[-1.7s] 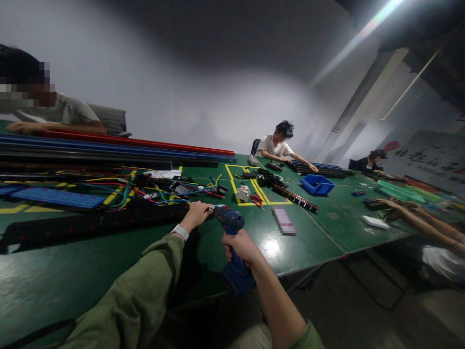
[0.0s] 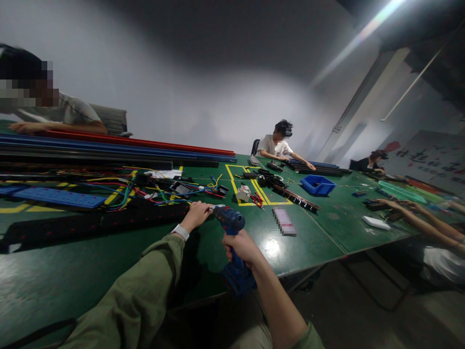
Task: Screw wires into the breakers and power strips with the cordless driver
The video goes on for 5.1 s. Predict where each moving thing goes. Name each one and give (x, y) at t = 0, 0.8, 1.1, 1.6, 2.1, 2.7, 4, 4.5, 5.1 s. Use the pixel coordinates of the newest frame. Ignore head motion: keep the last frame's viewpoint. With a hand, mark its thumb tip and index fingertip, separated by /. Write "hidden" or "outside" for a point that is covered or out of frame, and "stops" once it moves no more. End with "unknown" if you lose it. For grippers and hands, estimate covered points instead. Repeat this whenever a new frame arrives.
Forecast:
blue cordless driver: (235, 246) (235, 247) (235, 246) (235, 247) (235, 247) (235, 247) (327, 225) stops
white circuit breaker: (211, 209) (210, 210) (211, 210) (211, 210) (211, 210) (211, 210) (219, 213) (220, 214) (217, 207)
right hand: (224, 243)/(227, 243) (224, 242)/(228, 243) (224, 242)/(228, 243) (225, 242)/(228, 243) (224, 242)/(228, 242) (225, 242)/(226, 240) (322, 217)/(322, 216) (290, 220)/(289, 214) (261, 199)/(260, 198)

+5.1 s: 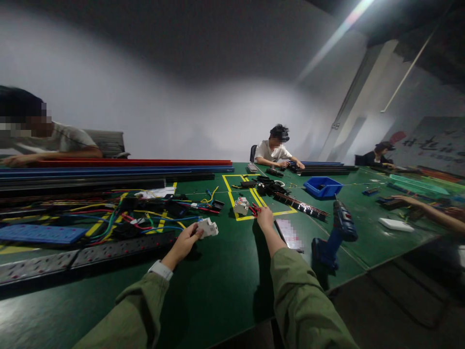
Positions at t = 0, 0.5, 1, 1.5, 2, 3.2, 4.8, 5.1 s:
short red wire: (256, 208) (244, 205) (232, 216) (222, 227) (222, 229) (219, 233) (225, 229) (227, 229)
left hand: (203, 229)/(206, 225) (197, 225)/(201, 219) (197, 226)/(200, 218) (200, 227)/(204, 221) (202, 229)/(205, 224) (205, 232)/(208, 228) stops
right hand: (259, 211)/(258, 210) (247, 209)/(244, 205) (232, 218)/(227, 216) (220, 228)/(215, 225) (222, 229)/(218, 228) (220, 235)/(218, 236) unknown

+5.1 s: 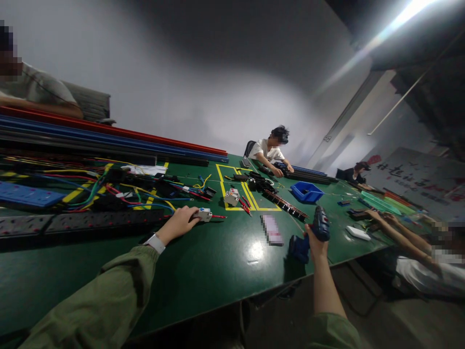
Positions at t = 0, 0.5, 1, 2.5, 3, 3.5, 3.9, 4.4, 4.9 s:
blue cordless driver: (312, 236) (266, 255) (237, 266) (229, 269) stops
right hand: (307, 222)/(308, 223) (259, 234)/(257, 235) (226, 248)/(227, 247) (221, 254)/(223, 253) (221, 253)/(223, 253) (222, 253)/(223, 249) stops

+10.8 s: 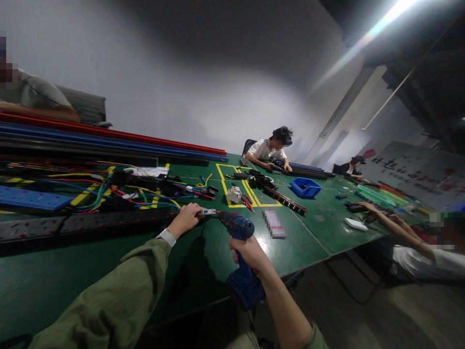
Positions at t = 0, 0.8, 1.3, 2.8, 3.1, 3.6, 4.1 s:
blue cordless driver: (242, 256) (242, 255) (241, 255) (242, 255) (242, 255) (301, 248) (316, 230)
right hand: (231, 243)/(232, 244) (231, 244)/(232, 242) (231, 243)/(232, 241) (231, 243)/(232, 241) (229, 242)/(231, 240) (294, 230)/(295, 228) (313, 219)/(312, 218)

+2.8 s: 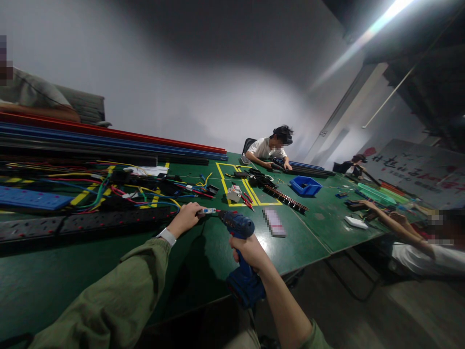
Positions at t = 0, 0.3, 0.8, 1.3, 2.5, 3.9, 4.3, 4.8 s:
blue cordless driver: (243, 254) (243, 254) (301, 246) (317, 228) (322, 230) stops
white circuit breaker: (209, 211) (209, 211) (208, 210) (209, 209) (206, 212) (169, 202) (140, 220) (139, 230)
long black power strip with wires: (62, 226) (62, 226) (62, 226) (62, 226) (68, 224) outside outside outside
left hand: (203, 214)/(207, 211) (201, 214)/(207, 210) (203, 214)/(205, 211) (204, 214)/(204, 212) (198, 220)/(199, 202) (56, 209)/(67, 186) (5, 240)/(35, 211) (3, 258)/(22, 208)
right hand: (231, 242)/(232, 239) (230, 241)/(232, 239) (294, 228)/(295, 227) (314, 217)/(312, 217) (215, 215)/(211, 208) (175, 207)/(177, 195) (148, 223)/(150, 214) (148, 232)/(149, 224)

